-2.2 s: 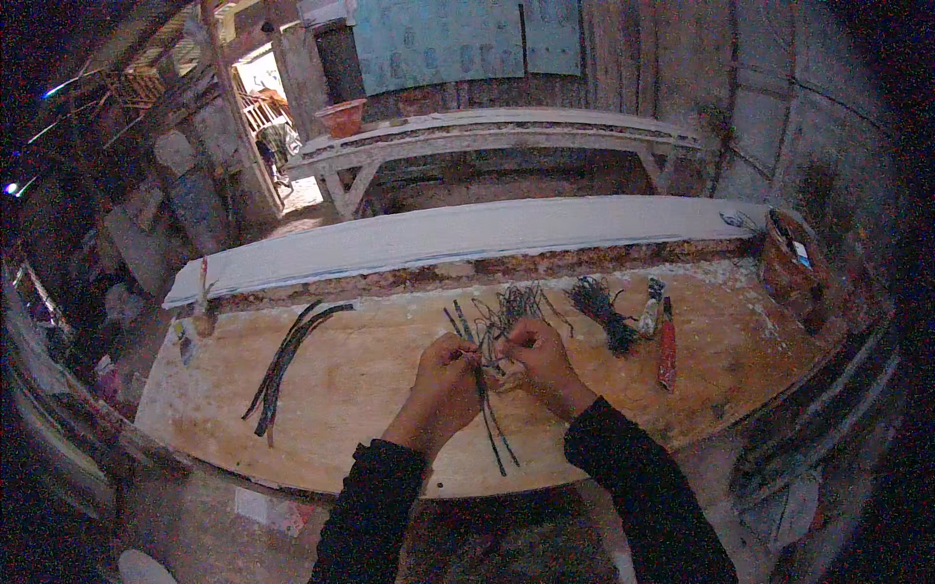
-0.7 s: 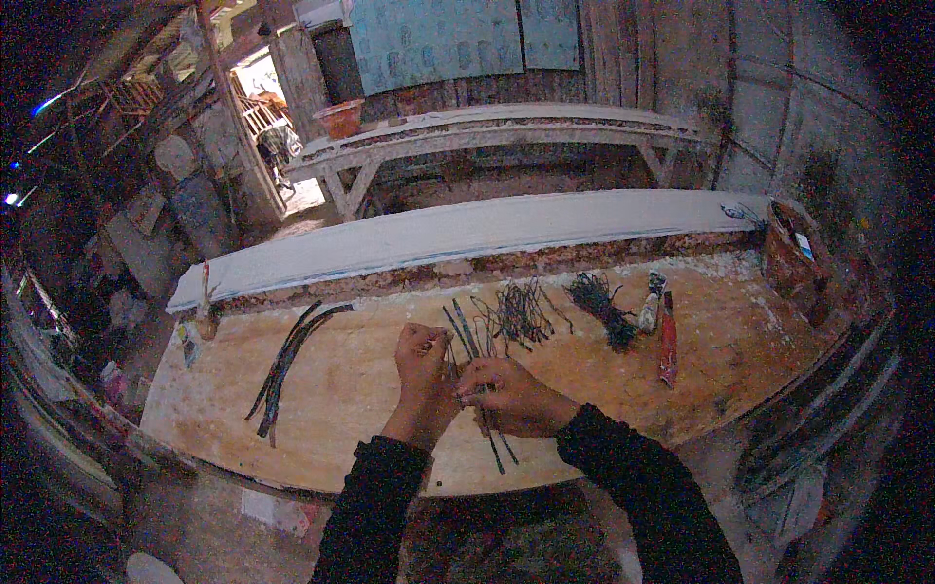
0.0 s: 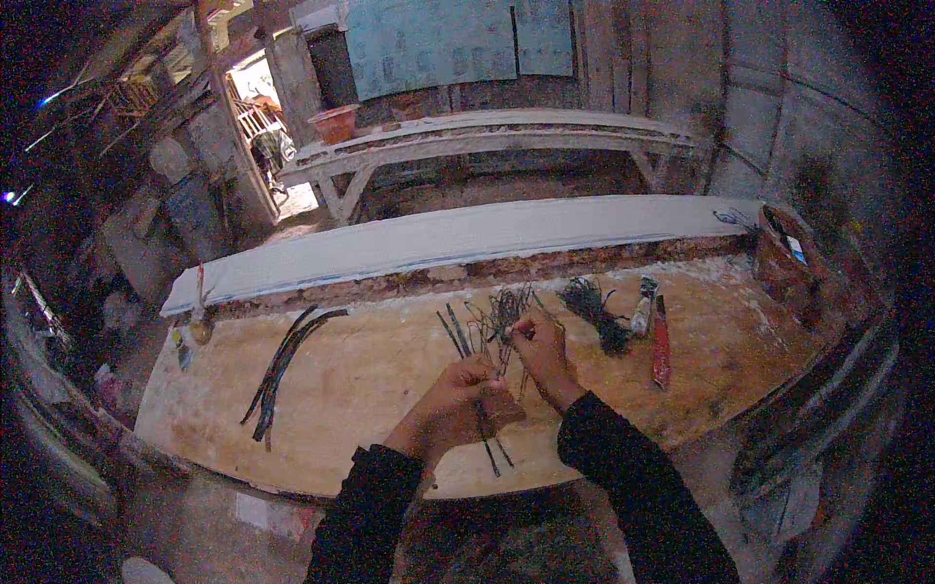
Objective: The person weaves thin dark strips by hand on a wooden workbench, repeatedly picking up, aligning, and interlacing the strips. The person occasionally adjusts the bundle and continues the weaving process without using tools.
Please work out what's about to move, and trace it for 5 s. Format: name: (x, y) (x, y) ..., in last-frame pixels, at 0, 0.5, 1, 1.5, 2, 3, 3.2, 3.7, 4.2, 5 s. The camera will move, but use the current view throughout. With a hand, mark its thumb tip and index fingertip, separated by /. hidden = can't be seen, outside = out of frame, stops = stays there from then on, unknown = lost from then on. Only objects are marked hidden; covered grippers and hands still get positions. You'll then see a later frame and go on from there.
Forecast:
thin twisted dark strip: (504, 359) (484, 341) (448, 367) (457, 371) (511, 361) (456, 353) (449, 362) (470, 359) (506, 352) (452, 358)
left hand: (494, 383)/(491, 380) (470, 348)/(461, 344) (445, 338)/(436, 342) (452, 346)/(448, 347) (505, 383)/(500, 379) (441, 336)/(429, 337) (443, 338)/(435, 341) (459, 348)/(453, 347) (505, 382)/(502, 375) (447, 339)/(436, 339)
right hand: (514, 333)/(517, 332) (505, 336)/(508, 326) (459, 406)/(454, 403) (463, 409)/(466, 401) (507, 329)/(510, 325) (477, 374)/(477, 381) (470, 389)/(467, 392) (481, 372)/(488, 364) (508, 329)/(501, 324) (471, 387)/(472, 392)

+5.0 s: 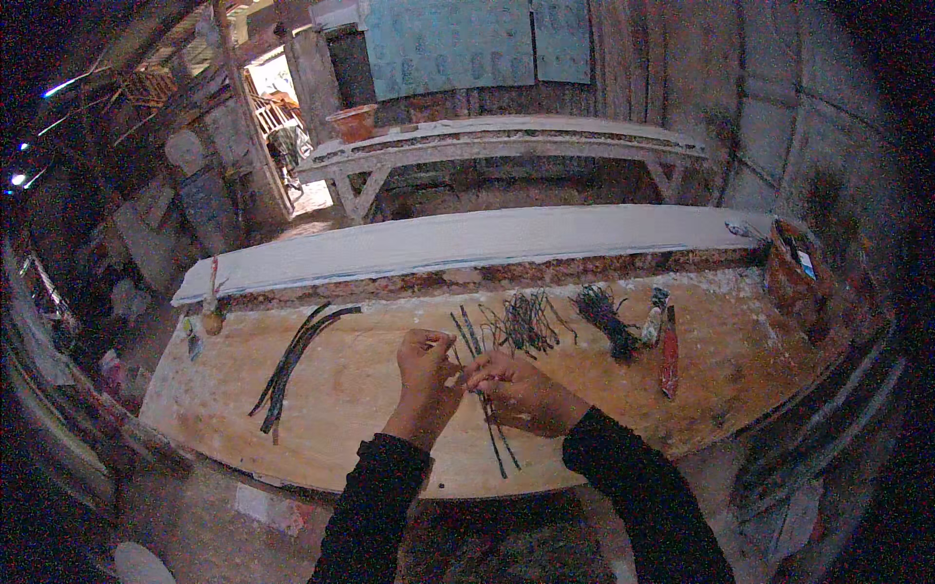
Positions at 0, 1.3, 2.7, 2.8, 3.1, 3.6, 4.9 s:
thin twisted dark strip: (459, 361) (511, 354) (516, 346) (517, 346) hidden hidden hidden
flat black strip: (484, 406) (484, 406) (484, 406) (484, 406) (480, 398) (475, 360) (466, 323)
left hand: (453, 342)/(443, 342) (507, 382)/(505, 375) (473, 376)/(467, 349) (473, 378)/(469, 350) (471, 376)/(475, 368) (472, 363)/(467, 350) (476, 354)/(478, 355)
right hand: (477, 390)/(478, 395) (515, 331)/(517, 330) (520, 341)/(532, 346) (521, 340)/(533, 346) (507, 346)/(518, 349) (480, 376)/(487, 384) (518, 328)/(513, 325)

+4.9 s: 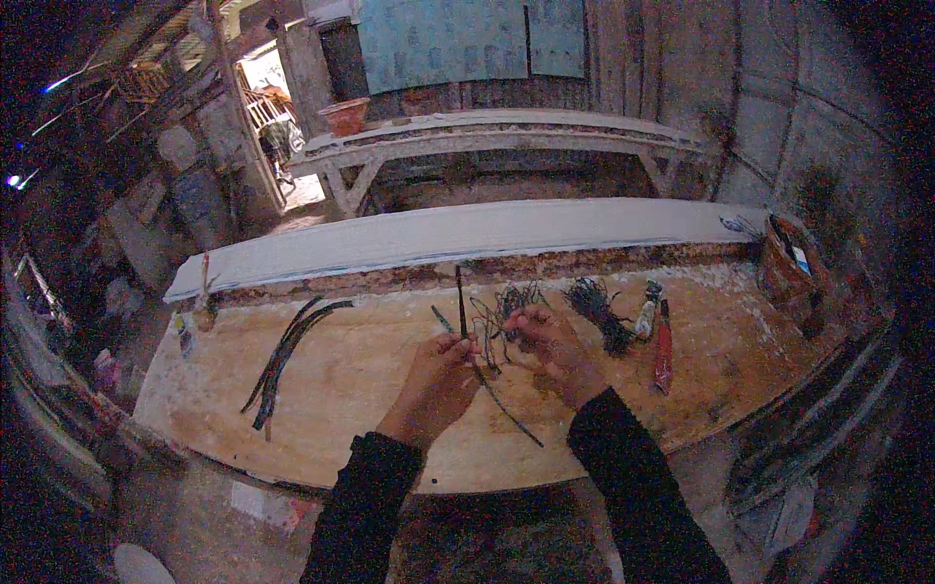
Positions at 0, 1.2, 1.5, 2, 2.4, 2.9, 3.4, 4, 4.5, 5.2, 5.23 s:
flat black strip: (463, 314) (480, 305) (482, 305) (512, 339) (515, 339) (457, 308) (457, 305) (430, 331) (436, 341) (464, 310) (463, 309)
left hand: (475, 346)/(477, 347) (492, 357)/(505, 350) (494, 358)/(506, 352) (506, 377)/(512, 380) (497, 378)/(496, 365) (477, 346)/(481, 342) (479, 358)/(484, 354) (480, 350)/(482, 347) (475, 344)/(479, 340) (477, 346)/(467, 346) (476, 346)/(466, 346)
right hand: (518, 320)/(514, 317) (489, 348)/(496, 345) (488, 348)/(495, 342) (524, 315)/(519, 319) (542, 303)/(536, 306) (485, 360)/(479, 347) (483, 370)/(471, 351) (497, 346)/(498, 347) (486, 350)/(484, 349) stops

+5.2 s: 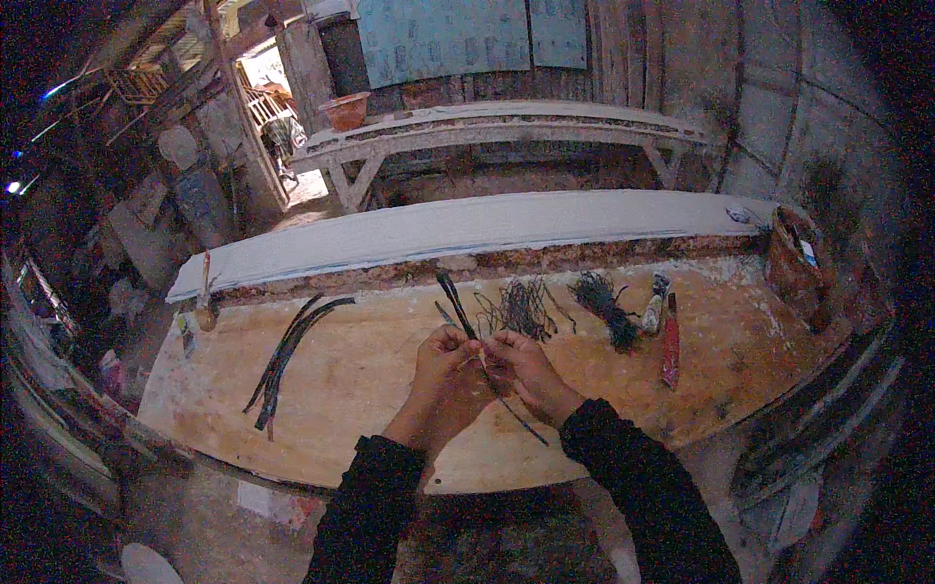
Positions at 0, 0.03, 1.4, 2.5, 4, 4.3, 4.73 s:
flat black strip: (459, 310) (458, 308) (483, 345) (484, 351) (488, 359) (483, 367) (481, 369)
left hand: (477, 343)/(467, 343) (476, 343)/(467, 343) (479, 347)/(473, 329) (480, 352)/(466, 329) (489, 349)/(490, 343) (482, 348)/(482, 344) (474, 337)/(471, 337)

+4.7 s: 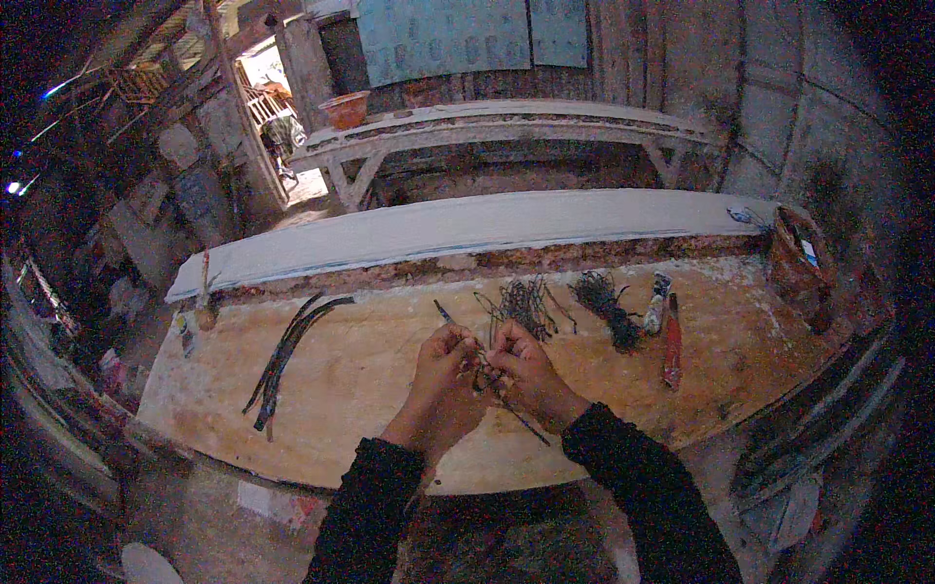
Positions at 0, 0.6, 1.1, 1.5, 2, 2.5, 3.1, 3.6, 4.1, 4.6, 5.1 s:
flat black strip: (481, 371) (488, 346) (490, 333) (468, 341) (497, 345) (489, 332) (463, 355) (501, 352) (469, 335) (460, 360) (501, 350)
left hand: (474, 339)/(471, 339) (490, 359)/(481, 339) (465, 336)/(464, 341) (453, 331)/(453, 334) (483, 358)/(478, 357) (472, 346)/(464, 347) (464, 345)/(459, 343) (499, 384)/(492, 382) (447, 327)/(439, 331) (453, 331)/(451, 335) (492, 366)/(492, 368)
right hand: (486, 356)/(500, 351) (494, 336)/(495, 336) (512, 322)/(505, 319) (494, 345)/(484, 338) (511, 328)/(511, 312) (513, 325)/(515, 320) (477, 378)/(480, 375) (505, 325)/(503, 321) (496, 348)/(496, 340) (471, 395)/(476, 392) (506, 330)/(506, 328)

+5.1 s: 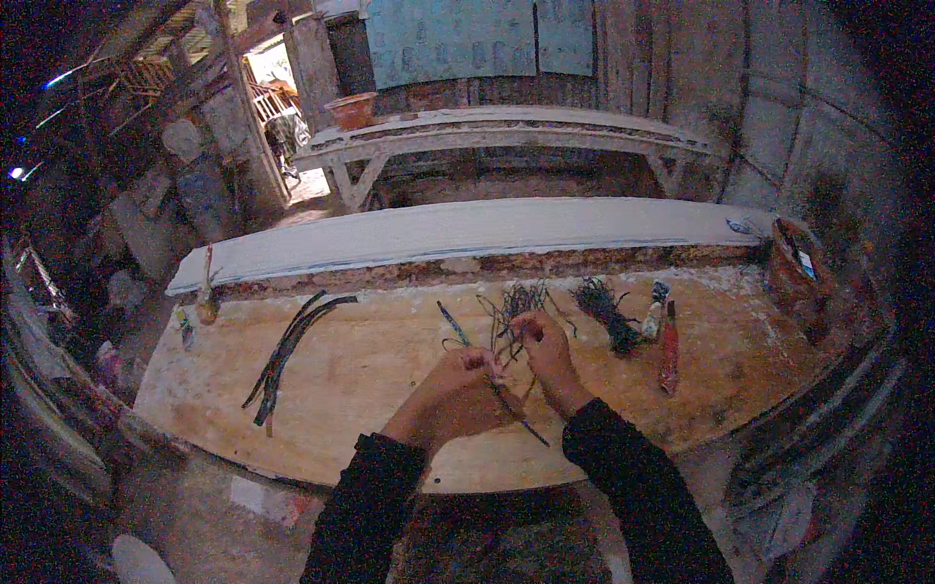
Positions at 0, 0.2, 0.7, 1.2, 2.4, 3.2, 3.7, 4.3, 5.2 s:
flat black strip: (504, 352) (508, 355) (479, 334) (463, 360) (466, 350) (456, 355) (493, 346) (484, 332) (448, 350)
left hand: (495, 367)/(495, 369) (507, 382)/(506, 381) (461, 335)/(454, 337) (463, 336)/(461, 338) (457, 327)/(453, 333) (449, 331)/(444, 333) (485, 347)/(479, 350) (462, 337)/(459, 337) (424, 321)/(424, 329)
right hand: (509, 333)/(509, 330) (515, 330)/(511, 328) (508, 339)/(511, 340) (476, 394)/(474, 390) (490, 370)/(492, 364) (473, 388)/(475, 389) (504, 338)/(513, 336) (512, 335)/(513, 333) (469, 379)/(478, 378)

